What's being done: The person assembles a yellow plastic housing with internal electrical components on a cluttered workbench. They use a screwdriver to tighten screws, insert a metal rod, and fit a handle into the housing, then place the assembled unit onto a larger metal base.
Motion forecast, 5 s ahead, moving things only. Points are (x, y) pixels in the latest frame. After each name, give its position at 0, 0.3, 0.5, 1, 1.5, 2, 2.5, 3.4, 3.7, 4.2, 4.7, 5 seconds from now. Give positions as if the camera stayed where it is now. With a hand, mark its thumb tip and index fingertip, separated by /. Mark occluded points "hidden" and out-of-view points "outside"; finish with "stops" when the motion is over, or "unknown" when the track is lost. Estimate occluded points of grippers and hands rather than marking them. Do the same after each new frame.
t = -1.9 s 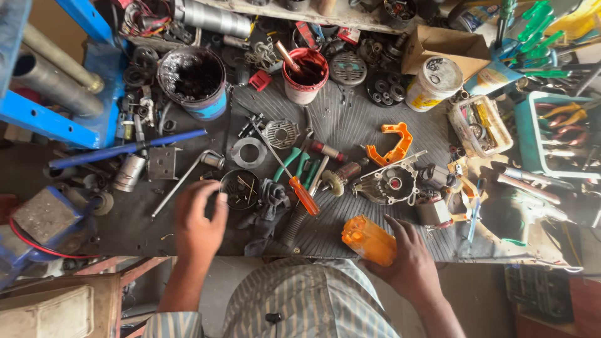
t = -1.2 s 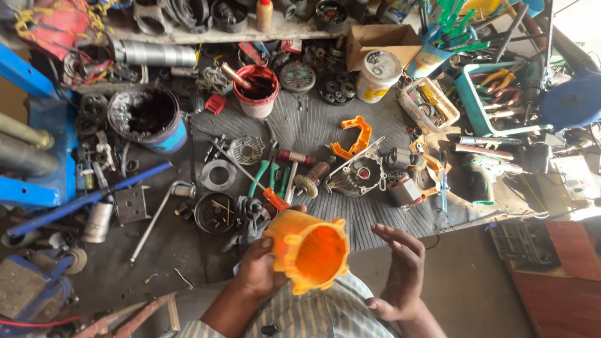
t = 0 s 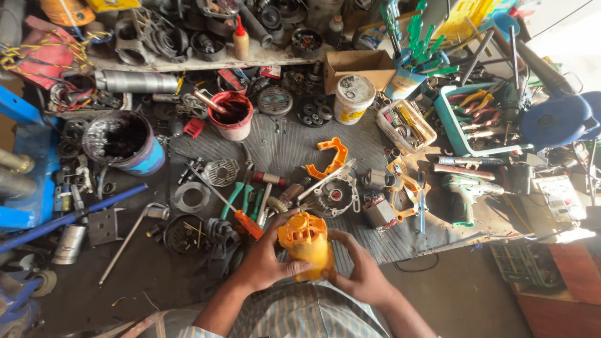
yellow plastic motor housing: (306, 244) (318, 195) (338, 183) (336, 184) (350, 203) (336, 189) (335, 180) (329, 194) (327, 211) (334, 208) stops
cast metal gearbox base: (335, 194) (335, 194) (339, 194) (334, 196) (339, 194) (345, 193) (341, 195) (328, 203) (325, 209) stops
motor armature with fan: (285, 198) hidden hidden hidden hidden hidden hidden (296, 187) (294, 187) (291, 192) stops
steel stator with red windings: (378, 212) (378, 212) (378, 212) (378, 212) (378, 212) (378, 212) (378, 212) (378, 212) (378, 212) (378, 212) (376, 213) (377, 197)
left hand: (309, 268)/(296, 210) (329, 220)/(295, 177) (344, 205)/(318, 162) (343, 209)/(315, 167) (331, 218)/(322, 173) (342, 191)/(317, 157) (342, 189)/(320, 164) (290, 205)/(291, 189) (282, 215)/(292, 191) (329, 243)/(305, 181) (333, 236)/(329, 186) (319, 234)/(316, 181)
right hand: (324, 273)/(329, 232) (350, 221)/(360, 201) (356, 207)/(361, 188) (348, 207)/(348, 191) (348, 227)/(360, 183) (376, 181)/(381, 168) (350, 202)/(346, 182) (344, 213)/(347, 183) (340, 234)/(346, 205) (365, 238)/(383, 194) (364, 229)/(377, 199) (368, 210)/(377, 190)

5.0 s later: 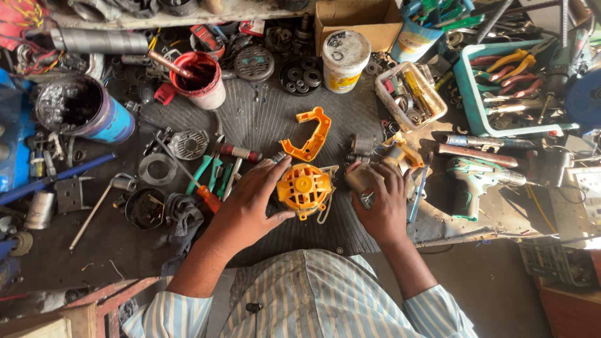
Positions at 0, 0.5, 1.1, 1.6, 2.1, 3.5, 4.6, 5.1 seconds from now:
yellow plastic motor housing: (304, 189) (307, 190) (307, 190) (317, 190) (318, 193) (314, 188) stops
cast metal gearbox base: (308, 190) (308, 190) (308, 190) (307, 190) (317, 192) (290, 187) stops
left hand: (291, 217)/(285, 159) (296, 229)/(285, 214) (301, 221)/(291, 213) (319, 218)/(307, 209) (320, 220)/(314, 216) (231, 240)/(249, 204) (232, 246)/(249, 210) (233, 245)/(245, 210)
right hand: (357, 192)/(366, 171) (326, 218)/(332, 203) (358, 191)/(356, 187) (322, 161)/(320, 154) (326, 167)/(332, 161) (290, 198)/(336, 164) (286, 199)/(336, 163) (287, 194)/(338, 160)

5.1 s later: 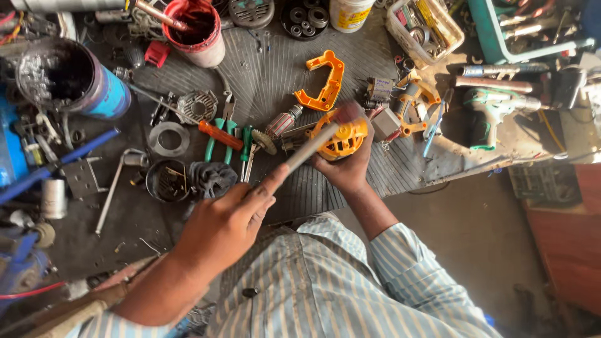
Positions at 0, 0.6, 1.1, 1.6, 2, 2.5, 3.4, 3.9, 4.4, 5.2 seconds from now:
red-headed mallet with metal handle: (294, 162) (304, 171) (242, 131) (261, 102) (263, 96) stops
small metal screw: hidden hidden hidden hidden hidden hidden hidden (237, 191) (341, 188) (345, 145)
left hand: (267, 204)/(278, 168) (277, 219)/(290, 178) (235, 165)/(220, 143) (257, 117)/(245, 95) (255, 113)/(247, 100) (194, 171)/(191, 168) (166, 194)/(162, 191) (238, 185)/(230, 179) (336, 194)/(335, 185) (326, 188)/(331, 180)
right hand: (308, 149)/(357, 106) (305, 151)/(356, 108) (360, 168)/(366, 156) (345, 159)/(352, 150) (344, 168)/(349, 157) (350, 167)/(356, 160) (336, 161)/(341, 151) (338, 163)/(343, 148) (341, 201)/(341, 187) (348, 150)/(348, 142)

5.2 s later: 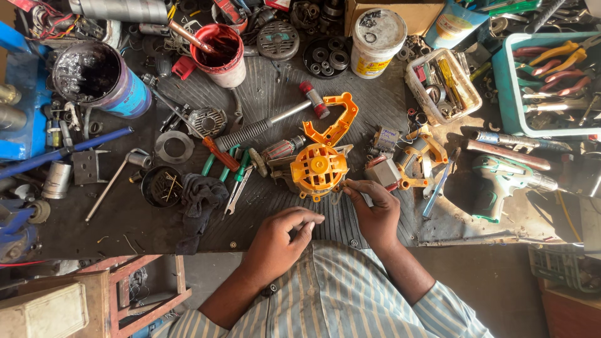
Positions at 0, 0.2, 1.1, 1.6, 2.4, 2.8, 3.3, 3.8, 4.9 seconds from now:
long screwdriver with orange handle: (198, 133) (198, 133) (198, 133) (198, 133) (174, 143) (255, 225) (244, 227) (285, 240) (429, 231)
left hand: (313, 225)/(321, 218) (314, 228)/(321, 221) (316, 230)/(323, 224) (227, 174)/(237, 155) (186, 153)/(189, 154) (288, 252)/(254, 230) (192, 232)/(205, 228) (276, 243)/(278, 241) (360, 205)/(365, 197)
right hand: (347, 190)/(348, 182) (346, 188)/(347, 179) (339, 193)/(347, 189) (340, 191)/(350, 191) (382, 191)/(393, 184) (310, 281)/(307, 234) (335, 251)/(330, 230) (337, 252)/(333, 223) (481, 244)/(429, 232)

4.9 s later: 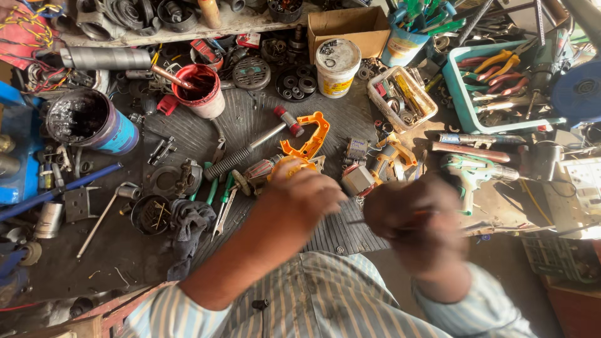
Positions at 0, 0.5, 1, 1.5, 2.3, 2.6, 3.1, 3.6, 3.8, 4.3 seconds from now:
yellow plastic motor housing: (293, 174) (303, 176) (304, 176) (304, 176) (303, 178) (302, 177) (301, 175) (307, 183) (293, 174) (290, 177)
long screwdriver with orange handle: (394, 220) (381, 174) (350, 161) (349, 167) (323, 173) (325, 180) (339, 171) (345, 168) (343, 163) (337, 174)
left hand: (335, 208)/(339, 200) (337, 200)/(339, 181) (330, 198)/(325, 185) (328, 198)/(322, 188) (331, 192)/(325, 171) (328, 192)/(326, 169) (332, 187)/(330, 180) (308, 160)/(324, 140) (350, 177)/(359, 151) (353, 148)/(357, 152)
right hand: (436, 223)/(394, 221) (457, 163)/(395, 158) (394, 148)/(349, 147) (388, 157)/(341, 157) (319, 183)/(320, 153) (324, 189)/(325, 171) (328, 179)/(339, 168) (337, 181)/(337, 167) (333, 181)/(331, 171) (335, 206)/(318, 181)

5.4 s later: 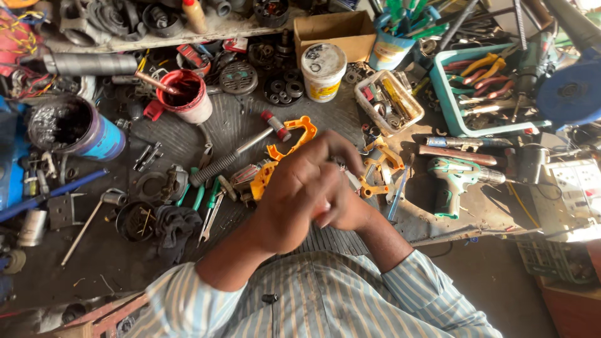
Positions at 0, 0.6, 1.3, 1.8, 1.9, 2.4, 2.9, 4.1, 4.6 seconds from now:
yellow plastic motor housing: (272, 181) (270, 183) (268, 183) (267, 184) (267, 185) (266, 186) hidden (271, 179) (284, 193)
long screwdriver with orange handle: (310, 191) (304, 190) (305, 175) (303, 172) (294, 182) (301, 179) (295, 182) (301, 179) (290, 176)
left hand: (335, 189)/(336, 172) (336, 186)/(337, 171) (312, 163)/(325, 161) (327, 144)/(342, 154) (324, 170)/(317, 147) (331, 166)/(323, 157) (323, 169)/(322, 154) (310, 157)/(335, 171) (320, 170)/(315, 183)
right hand: (305, 211)/(294, 190) (313, 209)/(302, 185) (316, 206)/(301, 180) (311, 202)/(312, 197) (313, 199)/(301, 186) (313, 201)/(303, 185) (313, 203)/(300, 185) (313, 210)/(302, 188) (316, 210)/(301, 189)

